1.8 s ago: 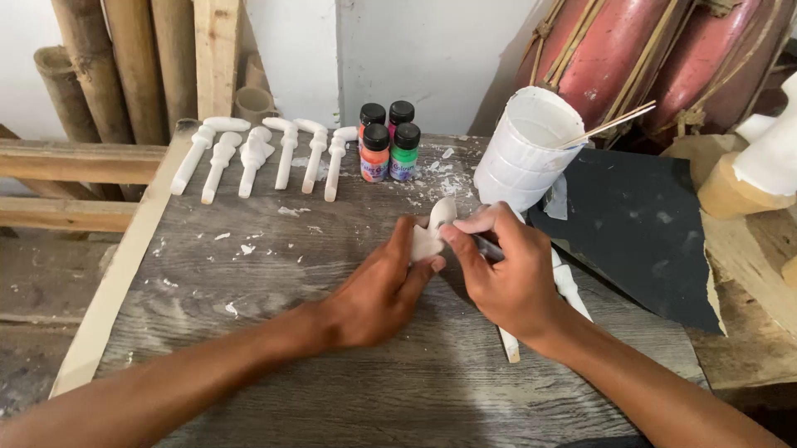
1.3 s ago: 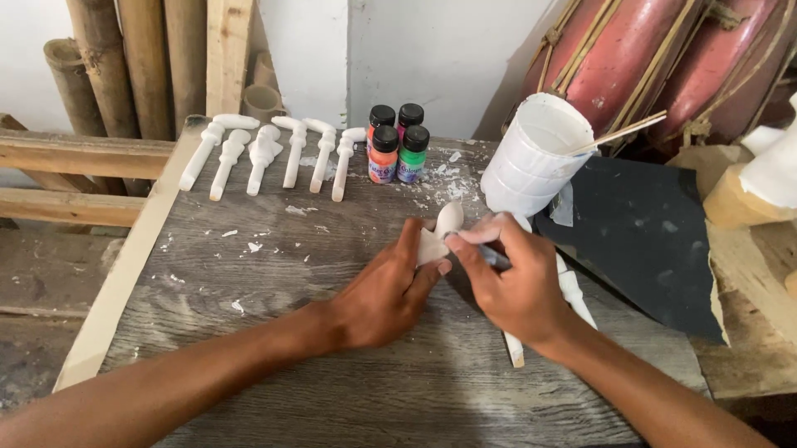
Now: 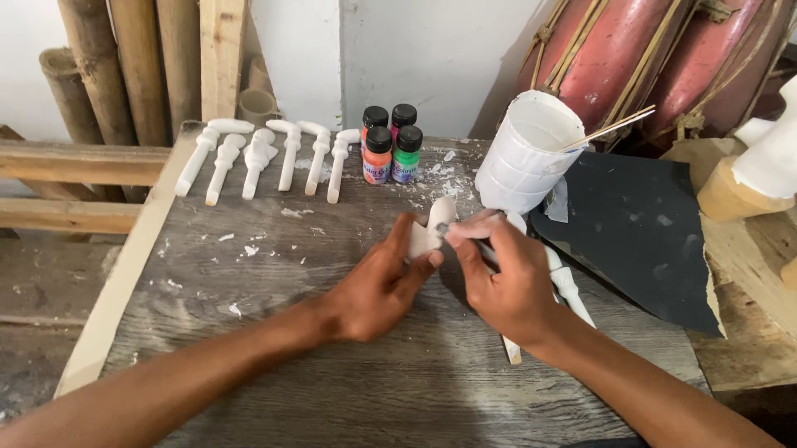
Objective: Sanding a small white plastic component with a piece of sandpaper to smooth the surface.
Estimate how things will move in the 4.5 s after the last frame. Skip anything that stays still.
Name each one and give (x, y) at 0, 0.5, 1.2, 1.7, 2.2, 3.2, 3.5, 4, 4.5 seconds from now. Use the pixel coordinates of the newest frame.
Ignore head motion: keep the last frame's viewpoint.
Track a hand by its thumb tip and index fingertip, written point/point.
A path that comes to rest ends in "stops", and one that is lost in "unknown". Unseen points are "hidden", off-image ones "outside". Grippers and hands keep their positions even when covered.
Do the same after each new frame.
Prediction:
small folded gray sandpaper: (477, 245) (467, 248) (464, 248) (468, 249) (461, 253) (471, 253) (469, 253) (459, 245) (461, 246)
left hand: (433, 255)/(434, 235) (431, 253)/(436, 237) (434, 245)/(421, 223) (415, 238)/(429, 240) (414, 234)/(431, 238) (419, 244)/(433, 245) (430, 246)/(439, 242) (433, 249)/(429, 235) (435, 268)/(424, 241)
right hand: (456, 233)/(457, 230) (453, 245)/(448, 241) (446, 241)/(446, 240) (448, 234)/(452, 234) (443, 245)/(444, 245) (448, 239)/(447, 239) stops

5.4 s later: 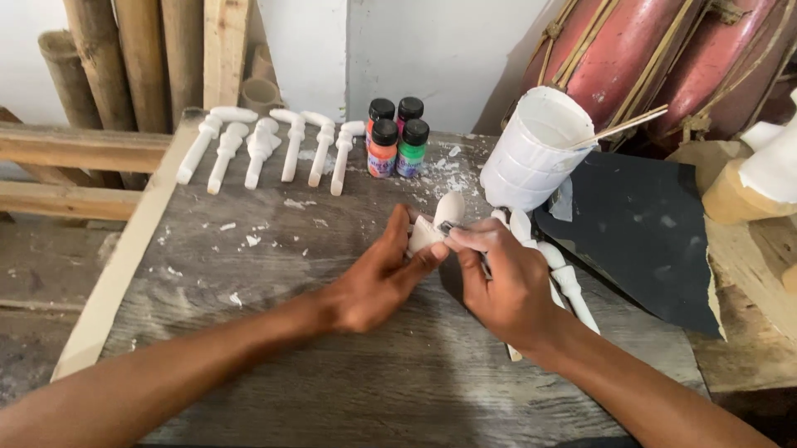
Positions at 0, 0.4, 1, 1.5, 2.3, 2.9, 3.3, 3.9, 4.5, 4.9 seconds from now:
white carved figurine piece: (436, 227) (432, 226) (433, 226) (434, 226) (432, 225) (425, 220) (423, 220) (420, 211) (412, 211) (413, 216)
small folded gray sandpaper: (468, 243) (489, 246) (468, 243) (472, 241) (477, 243) (477, 237) (476, 234) (514, 217) (466, 221) (461, 227)
left hand: (437, 244)/(427, 235) (441, 237)/(428, 232) (435, 241)/(430, 237) (436, 243)/(436, 246) (433, 239)/(432, 243) (427, 237)/(429, 241) (426, 234)/(426, 243) (431, 232)/(426, 233) (451, 231)/(452, 219) (441, 246)/(437, 239)
right hand: (456, 235)/(454, 239) (471, 230)/(467, 231) (455, 241)/(453, 238) (457, 236)/(457, 234) (461, 231)/(459, 228) (456, 229)/(451, 221) (453, 221)/(451, 213) (496, 207)/(497, 195) (472, 217)/(469, 214) (450, 240)/(460, 221)

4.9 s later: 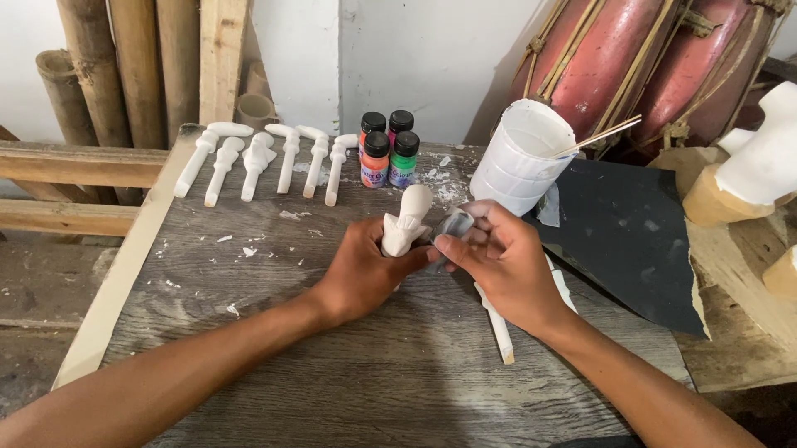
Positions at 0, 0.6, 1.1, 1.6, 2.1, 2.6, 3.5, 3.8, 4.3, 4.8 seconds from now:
white carved figurine piece: (406, 221) (398, 215) (389, 211) (382, 205) (378, 207) (390, 218) (399, 229) (401, 236) (395, 220) (403, 228)
small folded gray sandpaper: (452, 233) (454, 232) (460, 237) (433, 247) (431, 240) (443, 242) (453, 248) (448, 247) (455, 243) (462, 254)
left hand: (432, 250)/(429, 244) (425, 241)/(414, 246) (427, 230)/(425, 240) (414, 223)/(406, 238) (424, 217)/(416, 238) (421, 231)/(414, 251) (431, 245)/(426, 249) (442, 252)/(436, 251) (422, 237)/(410, 249) (433, 247)/(419, 256)
right hand: (441, 245)/(451, 227) (462, 229)/(474, 219) (446, 237)/(450, 225) (436, 260)/(433, 262) (439, 256)/(441, 252) (436, 257)/(447, 255) (441, 251)/(445, 244) (450, 250)/(451, 253) (444, 251)/(460, 267) (444, 253)/(446, 256)

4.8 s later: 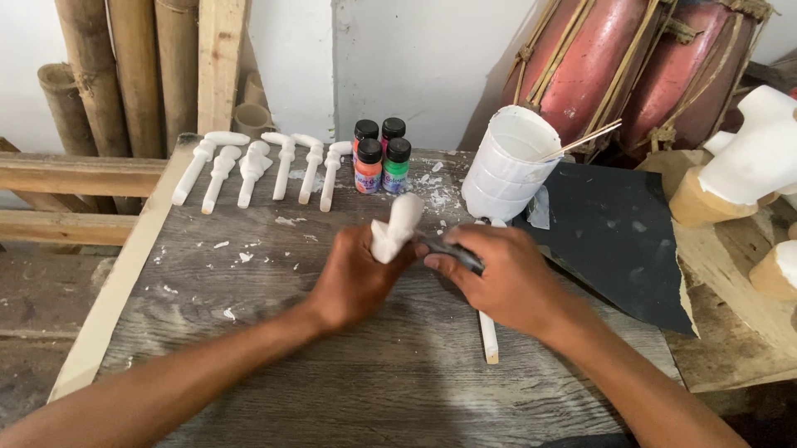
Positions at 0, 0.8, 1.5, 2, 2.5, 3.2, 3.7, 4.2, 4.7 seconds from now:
white carved figurine piece: (395, 229) (423, 241) (425, 242) (428, 249) (419, 226) (403, 228) (408, 230) (402, 225) (406, 234)
small folded gray sandpaper: (452, 253) (466, 241) (457, 247) (460, 244) (451, 230) (434, 222) (439, 228) (436, 227) (434, 223)
left hand: (424, 247)/(411, 256) (432, 259)/(430, 252) (430, 271)/(426, 252) (434, 276)/(426, 248) (433, 246)/(430, 238) (388, 223)/(405, 239) (394, 214)/(391, 265) (387, 210)/(384, 264) (394, 219)/(389, 264)
right hand: (434, 252)/(436, 255) (444, 238)/(473, 243) (437, 242)/(462, 249) (440, 238)/(464, 243) (430, 229)/(457, 231) (416, 216)/(436, 223) (419, 223)/(444, 230) (415, 219)/(436, 222) (415, 218)/(438, 223)

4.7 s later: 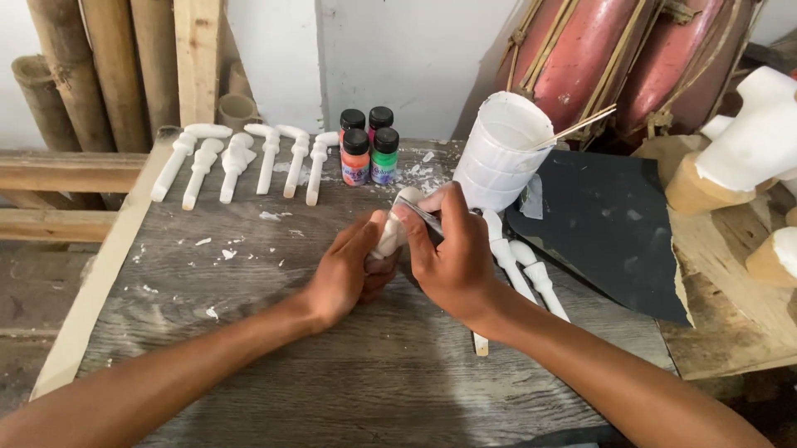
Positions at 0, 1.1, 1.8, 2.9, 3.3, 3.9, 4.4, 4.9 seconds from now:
small folded gray sandpaper: (422, 215) (425, 217) (424, 223) (452, 203) (447, 208) (441, 215) (443, 216) (451, 215)
left hand: (381, 211)/(377, 258) (381, 218)/(397, 244) (382, 222)/(396, 235) (385, 230)/(402, 249) (385, 226)/(399, 249) (383, 219)/(401, 251) (379, 215)/(397, 242) (384, 202)/(360, 262)
right hand: (402, 210)/(426, 214) (409, 212)/(428, 221) (405, 219)/(429, 225) (432, 199)/(447, 217) (424, 201)/(440, 216) (415, 208)/(433, 224) (417, 207)/(437, 228) (429, 203)/(458, 219)

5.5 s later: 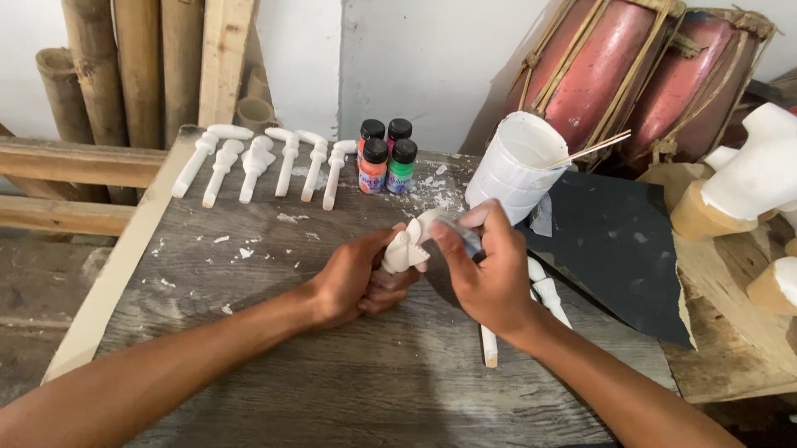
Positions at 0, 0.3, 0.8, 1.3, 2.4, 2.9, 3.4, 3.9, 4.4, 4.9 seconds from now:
small folded gray sandpaper: (463, 236) (453, 246) (455, 247) (462, 238) (465, 238) (462, 247) (453, 250) (467, 239) (490, 232) (487, 230)
left hand: (403, 218)/(386, 268) (403, 215)/(386, 267) (403, 219)/(383, 269) (403, 219)/(382, 272) (404, 227)/(408, 273) (400, 228)/(412, 275) (402, 228)/(413, 277) (403, 233)/(413, 280) (396, 233)/(410, 280) (421, 259)/(410, 261)
right hand: (438, 229)/(461, 238) (425, 242)/(453, 247) (432, 241)/(459, 248) (442, 231)/(468, 243) (445, 232)/(463, 241) (431, 243)/(459, 245) (427, 245)/(451, 252) (441, 235)/(465, 239) (468, 215)/(485, 233) (464, 210)/(480, 226)

